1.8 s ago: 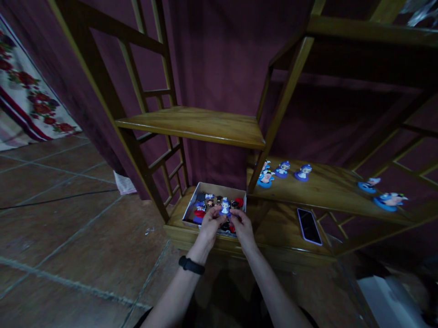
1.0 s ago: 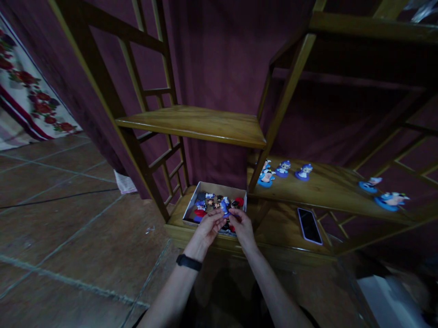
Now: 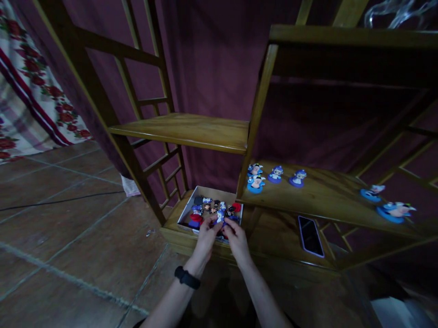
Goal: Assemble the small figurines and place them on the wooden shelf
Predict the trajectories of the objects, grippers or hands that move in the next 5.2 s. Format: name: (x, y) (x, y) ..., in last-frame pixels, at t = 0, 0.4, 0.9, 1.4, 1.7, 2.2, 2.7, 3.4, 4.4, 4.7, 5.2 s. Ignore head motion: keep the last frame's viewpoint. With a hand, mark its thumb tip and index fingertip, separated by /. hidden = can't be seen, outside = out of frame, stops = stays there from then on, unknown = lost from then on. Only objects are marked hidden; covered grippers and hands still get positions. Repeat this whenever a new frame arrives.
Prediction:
small purple and white figurine with round base: (221, 215) (224, 221) (215, 218) (208, 216) (208, 216) (209, 215) (212, 217) (218, 218) (218, 218) (215, 215) (210, 218)
left hand: (223, 223)/(220, 217) (228, 231)/(221, 223) (218, 228)/(211, 222) (208, 224)/(204, 221) (208, 224)/(204, 220) (208, 223)/(205, 218) (210, 225)/(210, 219) (219, 228)/(214, 221) (217, 228)/(214, 219) (216, 224)/(212, 218) (214, 224)/(208, 218)
right hand: (226, 226)/(224, 219) (227, 227)/(226, 221) (219, 223)/(218, 218) (211, 223)/(211, 218) (210, 222)/(211, 218) (216, 221)/(215, 216) (219, 222)/(217, 219) (221, 225)/(222, 221) (221, 223)/(223, 220) (219, 223)/(220, 219) (217, 225)/(215, 221)

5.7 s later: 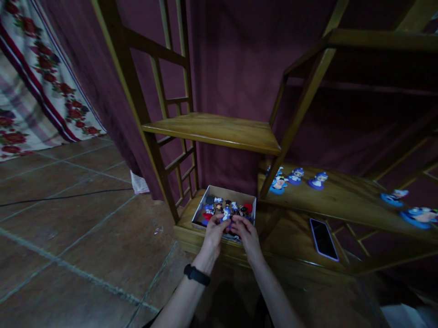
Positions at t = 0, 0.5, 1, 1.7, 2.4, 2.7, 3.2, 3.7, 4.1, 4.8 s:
small purple and white figurine with round base: (227, 216) (228, 217) (229, 217) (230, 219) (239, 221) (234, 220) (232, 217) (238, 240) (239, 297) (238, 303)
left hand: (230, 220)/(223, 216) (233, 223)/(225, 217) (234, 225)/(225, 218) (234, 227)/(226, 220) (236, 233)/(235, 224) (236, 230)/(231, 221) (235, 227)/(228, 220) (244, 255)/(233, 240) (248, 325)/(241, 294) outside/(237, 305)
right hand: (237, 222)/(233, 218) (234, 225)/(232, 222) (235, 224)/(234, 221) (236, 225)/(235, 222) (235, 223)/(237, 220) (237, 223)/(237, 220) (239, 223)/(237, 221) (246, 249)/(243, 241) (252, 313)/(244, 293) outside/(244, 302)

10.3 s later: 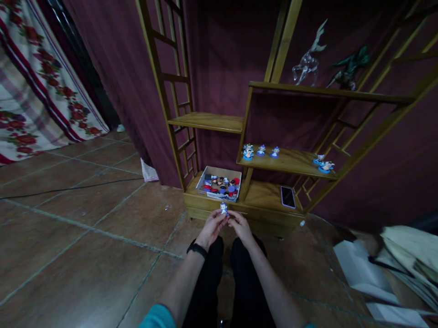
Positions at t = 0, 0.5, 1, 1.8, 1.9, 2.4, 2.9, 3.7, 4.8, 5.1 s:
left hand: (226, 215)/(223, 211) (229, 218)/(222, 211) (232, 220)/(226, 213) (233, 221)/(228, 213) (232, 220)/(228, 212) stops

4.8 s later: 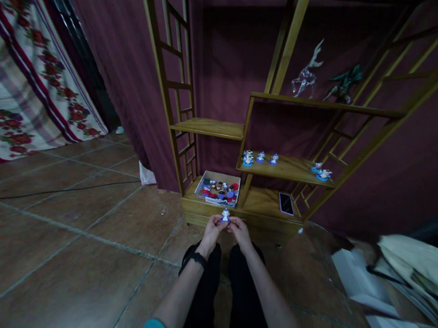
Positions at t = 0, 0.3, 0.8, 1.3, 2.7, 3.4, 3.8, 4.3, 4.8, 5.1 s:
left hand: (228, 224)/(222, 219) (229, 224)/(221, 219) (229, 225)/(222, 220) (228, 224)/(222, 219) (228, 225)/(227, 216) (231, 224)/(232, 219) (231, 223)/(230, 221) (231, 222)/(230, 221) (231, 225)/(228, 218) (231, 225)/(225, 219)

